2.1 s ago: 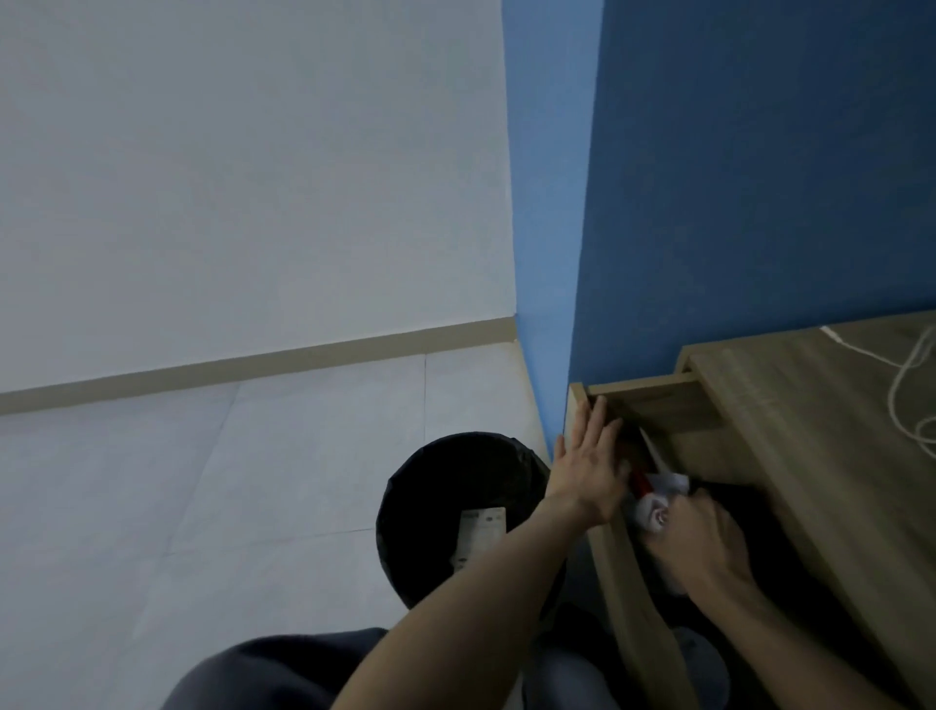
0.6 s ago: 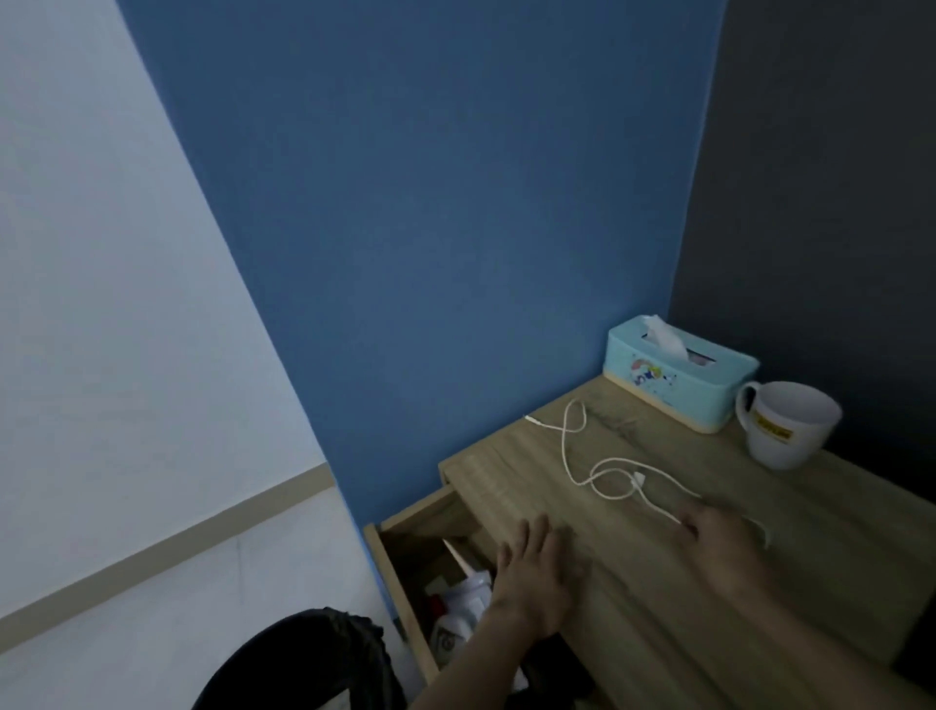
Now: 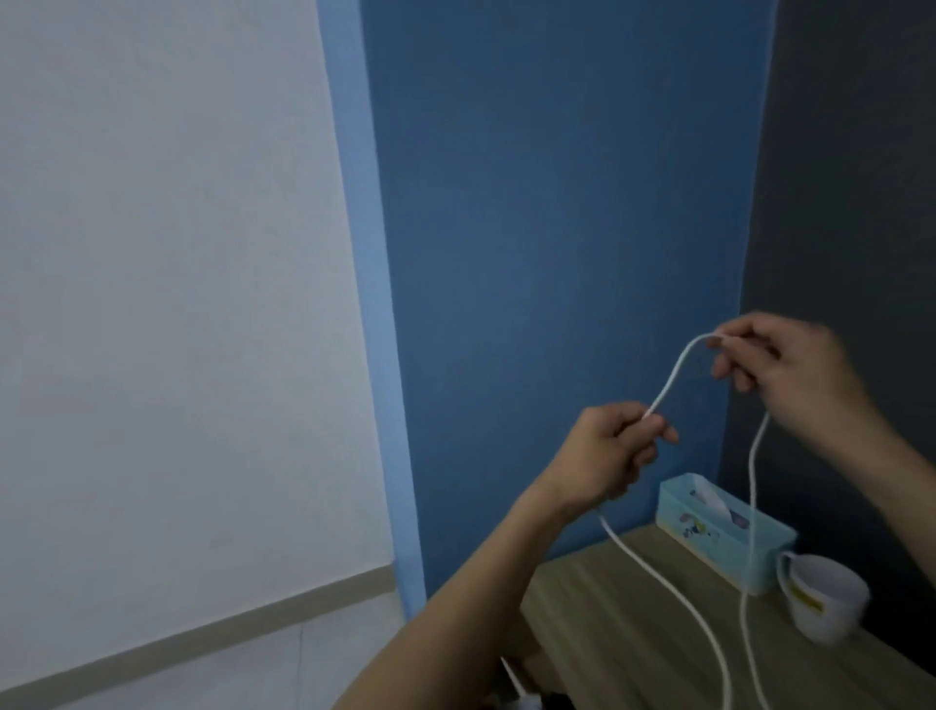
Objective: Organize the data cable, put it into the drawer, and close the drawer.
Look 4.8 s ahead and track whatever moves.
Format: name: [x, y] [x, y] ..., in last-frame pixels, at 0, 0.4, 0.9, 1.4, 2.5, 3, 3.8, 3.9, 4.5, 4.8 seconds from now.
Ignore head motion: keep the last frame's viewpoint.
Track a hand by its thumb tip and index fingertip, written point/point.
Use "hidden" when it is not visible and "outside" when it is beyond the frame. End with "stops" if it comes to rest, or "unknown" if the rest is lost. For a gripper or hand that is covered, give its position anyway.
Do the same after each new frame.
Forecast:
white USB data cable: [684, 354] [699, 230] [570, 103] [568, 192] [617, 328] [451, 231] [452, 80] [414, 38] [408, 162] [376, 82]
left hand: [656, 415]/[676, 442] [630, 273]/[655, 308] [503, 146]/[496, 228] [422, 149]/[373, 194] unknown
right hand: [717, 336]/[698, 337] [730, 184]/[710, 208] [602, 72]/[547, 94] [408, 128]/[355, 102] [438, 141]/[403, 177] [340, 187]/[466, 247] [408, 122]/[440, 203] [371, 252]/[381, 324] [338, 40]/[429, 26] unknown

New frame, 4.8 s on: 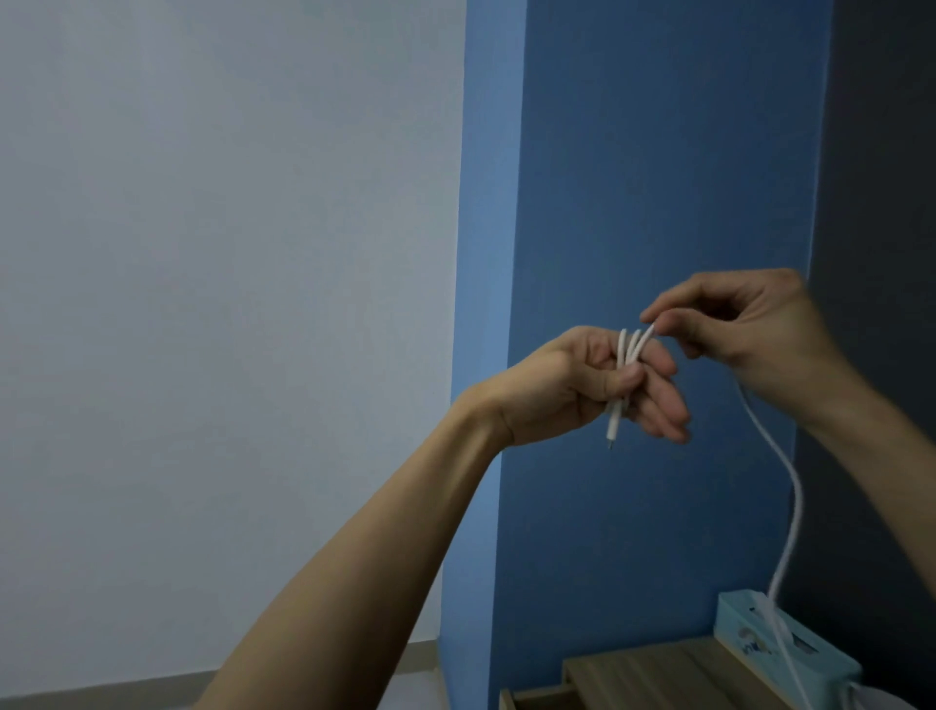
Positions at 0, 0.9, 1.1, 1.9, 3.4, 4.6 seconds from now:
white USB data cable: [630, 351] [590, 376] [606, 396] [621, 360] [725, 402] [701, 389]
left hand: [642, 375]/[687, 382] [603, 380]/[632, 395] [622, 389]/[659, 423] [647, 360]/[677, 340] [748, 417]/[776, 438] [715, 399]/[741, 418]
right hand: [645, 320]/[645, 323] [601, 412]/[618, 431] [612, 392]/[643, 390] [646, 443]/[656, 486] [754, 381]/[763, 388] [750, 458]/[730, 474]

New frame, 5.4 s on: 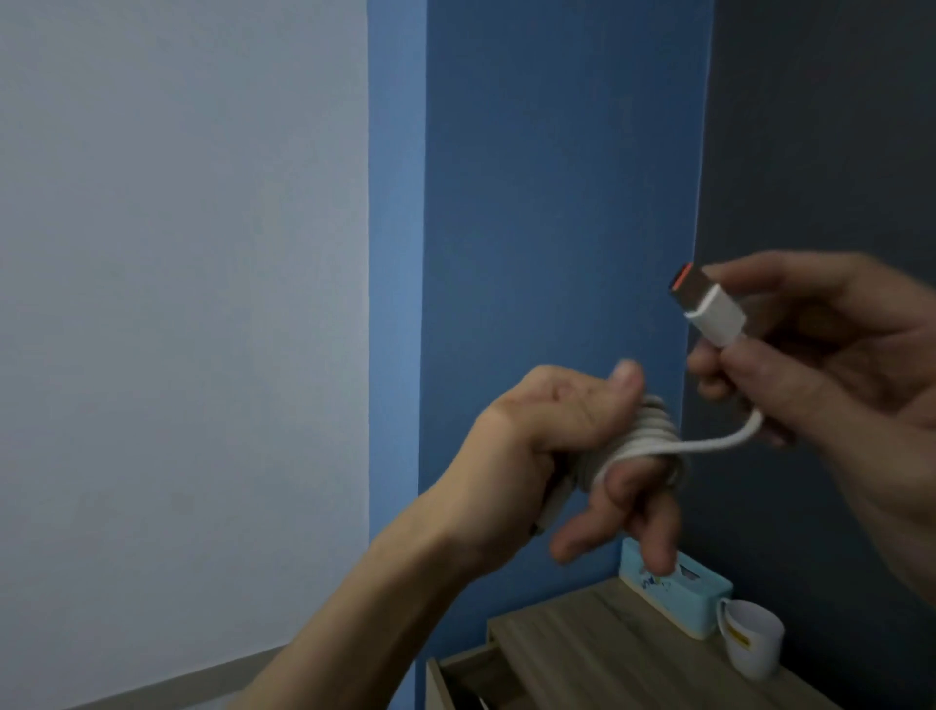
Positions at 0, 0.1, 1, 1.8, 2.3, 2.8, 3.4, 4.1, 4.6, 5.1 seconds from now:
white USB data cable: [643, 435] [627, 428] [593, 385] [594, 350] [612, 374] [598, 366] [583, 356] [595, 377] [577, 383] [554, 379]
left hand: [645, 367]/[612, 497] [622, 337]/[597, 491] [585, 320]/[564, 427] [559, 302]/[575, 335] [616, 324]/[586, 374] [597, 320]/[570, 364] [568, 321]/[557, 358] [562, 374]/[574, 360] [567, 363]/[548, 394] [555, 360]/[552, 360]
right hand: [761, 345]/[713, 275] [751, 371]/[701, 306] [668, 366]/[713, 350] [605, 355]/[594, 361] [609, 331]/[603, 342] [617, 323]/[623, 349] [584, 350]/[595, 346] [577, 376]/[575, 355] [634, 353]/[624, 374] [676, 344]/[642, 336]

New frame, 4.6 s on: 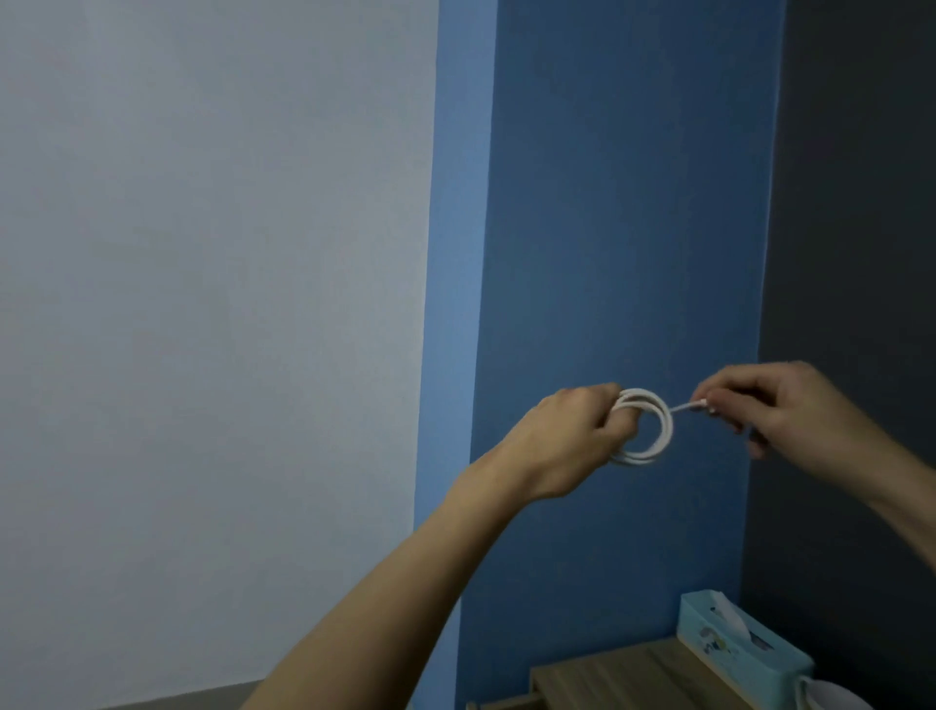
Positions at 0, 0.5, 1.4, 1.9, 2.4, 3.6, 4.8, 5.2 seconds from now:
white USB data cable: [643, 426] [620, 421] [639, 424] [642, 426] [642, 407] [642, 422] [638, 445] [625, 432]
left hand: [634, 406]/[613, 436] [621, 402]/[616, 401] [629, 411]/[629, 439] [625, 427]/[635, 430] [632, 368]/[655, 404] [631, 391]/[661, 399] [649, 420]/[659, 410] [629, 408]/[642, 406]
right hand: [705, 398]/[694, 420] [757, 396]/[716, 383] [641, 412]/[647, 408] [623, 431]/[612, 415] [713, 418]/[640, 411] [704, 345]/[678, 372] [726, 327]/[682, 354] [667, 415]/[627, 411]

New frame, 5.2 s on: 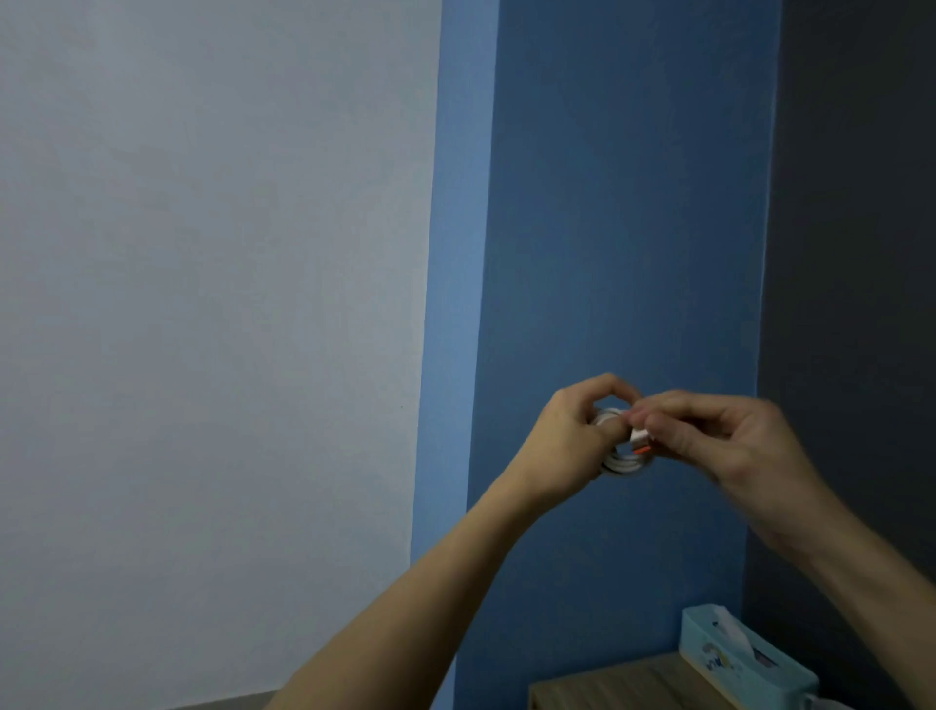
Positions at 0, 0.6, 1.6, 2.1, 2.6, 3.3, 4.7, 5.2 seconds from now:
white USB data cable: [623, 442] [617, 434] [617, 444] [631, 431] [637, 446] [617, 425] [603, 425] [593, 427]
left hand: [627, 418]/[640, 416] [610, 409]/[622, 411] [619, 390]/[615, 404] [637, 405]/[641, 407] [644, 421]/[633, 420] [617, 433]/[624, 387] [608, 432]/[594, 394] [594, 431]/[593, 400]
right hand: [665, 425]/[625, 421] [617, 444]/[625, 436] [595, 431]/[614, 407] [655, 438]/[612, 436] [661, 380]/[650, 413] [639, 434]/[622, 410] [628, 409]/[621, 400] [611, 418]/[611, 408]

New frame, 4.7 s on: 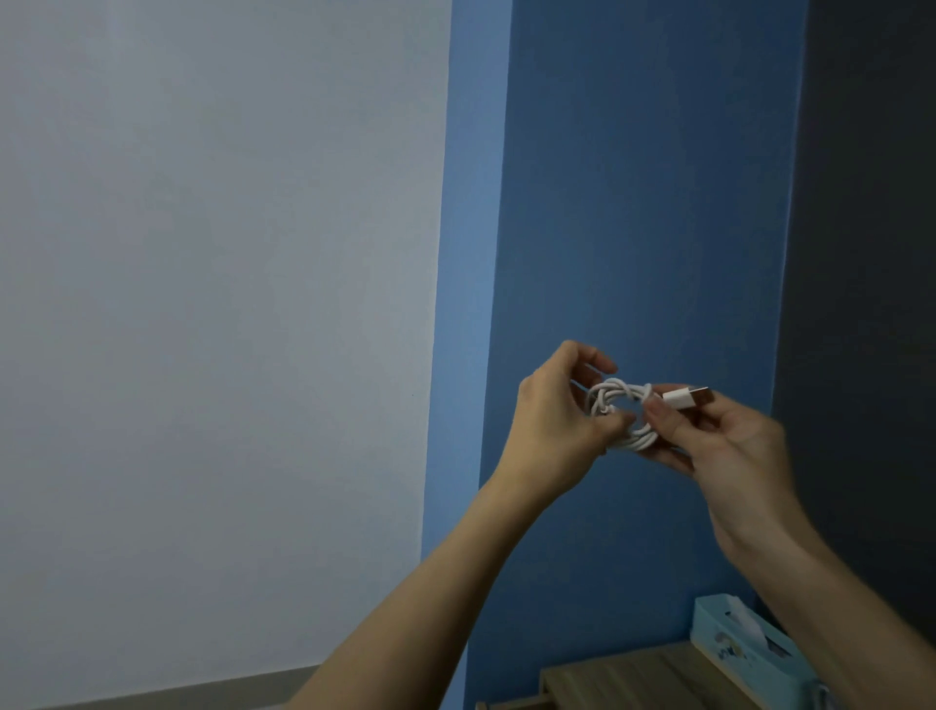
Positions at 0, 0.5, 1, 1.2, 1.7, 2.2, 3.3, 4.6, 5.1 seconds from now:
white USB data cable: [624, 411] [614, 414] [615, 467] [624, 476] [626, 526] outside outside hidden hidden
wooden nightstand drawer: [515, 704] [515, 704] [515, 704] [515, 704] [515, 704] [515, 704] outside outside [583, 682]
left hand: [629, 419]/[615, 379] [614, 418]/[614, 386] [594, 465]/[595, 415] [603, 474]/[618, 435] [616, 515]/[614, 480] outside/[555, 695] outside outside outside
right hand: [650, 396]/[643, 387] [633, 405]/[634, 394] [646, 425]/[619, 452] [651, 429]/[633, 448] [620, 506]/[614, 487] outside outside outside unknown

